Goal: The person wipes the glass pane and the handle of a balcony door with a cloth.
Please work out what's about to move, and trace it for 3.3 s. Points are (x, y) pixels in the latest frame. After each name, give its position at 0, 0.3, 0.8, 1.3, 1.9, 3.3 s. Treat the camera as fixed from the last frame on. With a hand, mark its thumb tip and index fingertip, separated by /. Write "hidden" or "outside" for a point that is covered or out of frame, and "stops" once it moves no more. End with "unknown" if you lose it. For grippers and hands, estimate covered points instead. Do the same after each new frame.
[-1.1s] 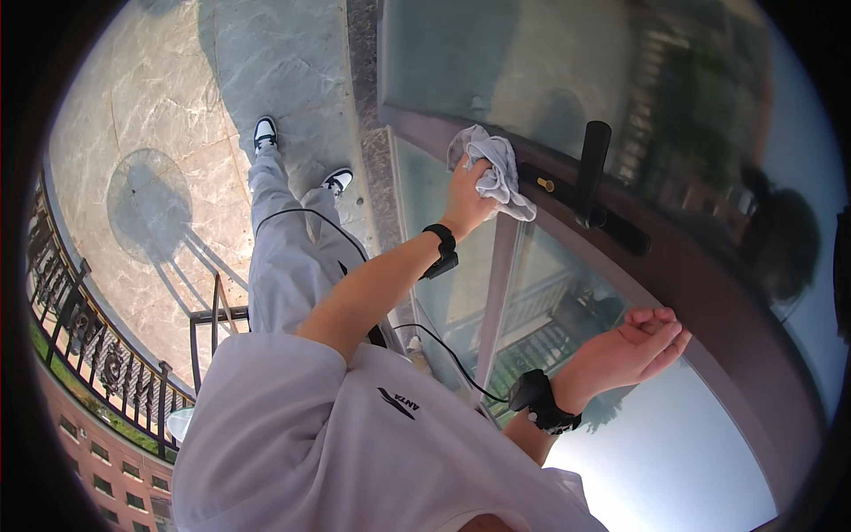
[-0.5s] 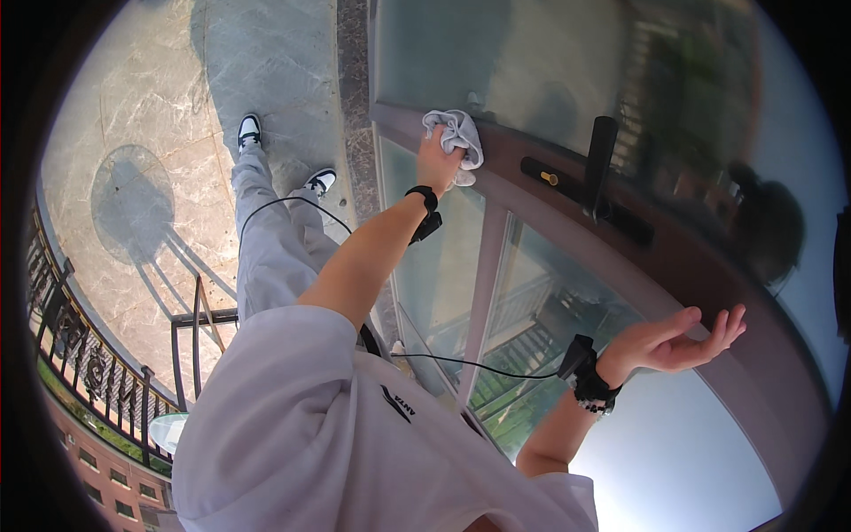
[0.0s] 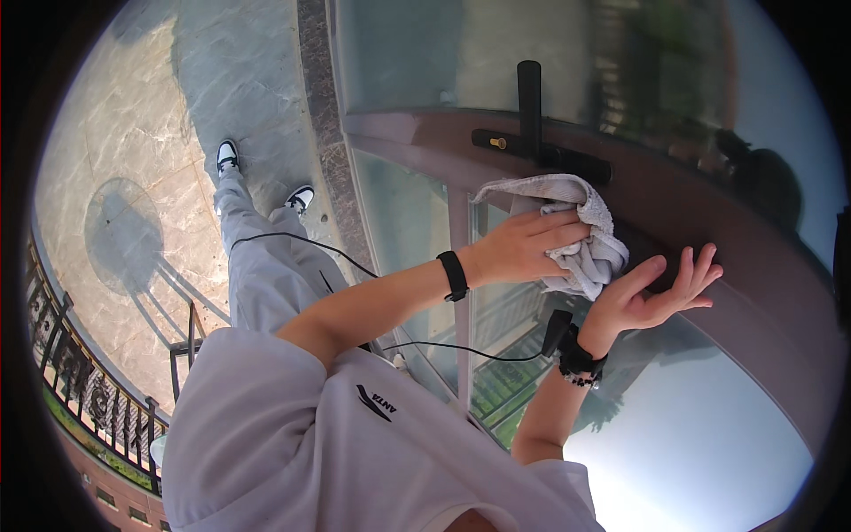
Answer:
light gray cloth: (574, 234) (525, 197) (570, 217) (583, 241) (432, 133) (467, 150)
left hand: (550, 260)/(560, 255) (507, 214)/(517, 206) (535, 244)/(557, 231) (557, 260)/(583, 239) (420, 161)/(442, 134) (446, 176)/(466, 174)
right hand: (664, 253)/(686, 238) (664, 262)/(682, 246) (661, 263)/(673, 243) (656, 262)/(667, 241) (651, 264)/(650, 243) (653, 279)/(643, 260)

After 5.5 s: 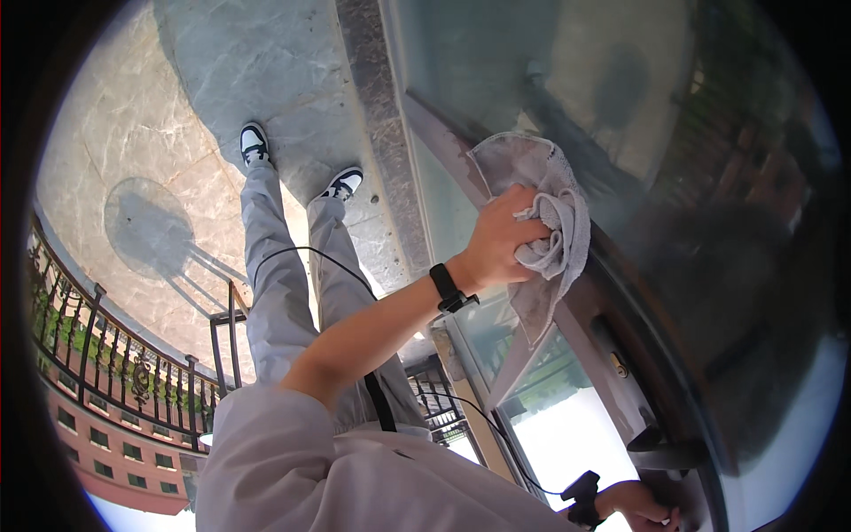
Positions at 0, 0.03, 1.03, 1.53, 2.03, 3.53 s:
light gray cloth: (543, 223) (531, 212) (421, 134) (482, 166) (454, 147) hidden
left hand: (541, 240)/(545, 222) (533, 231)/(537, 214) (437, 121)/(433, 116) (495, 195)/(497, 168) (455, 126)/(463, 121) unknown
right hand: (681, 516)/(685, 501) (681, 516)/(685, 501) (673, 504)/(676, 491) (676, 514)/(680, 499) (674, 515)/(678, 500) (655, 456)/(661, 452)

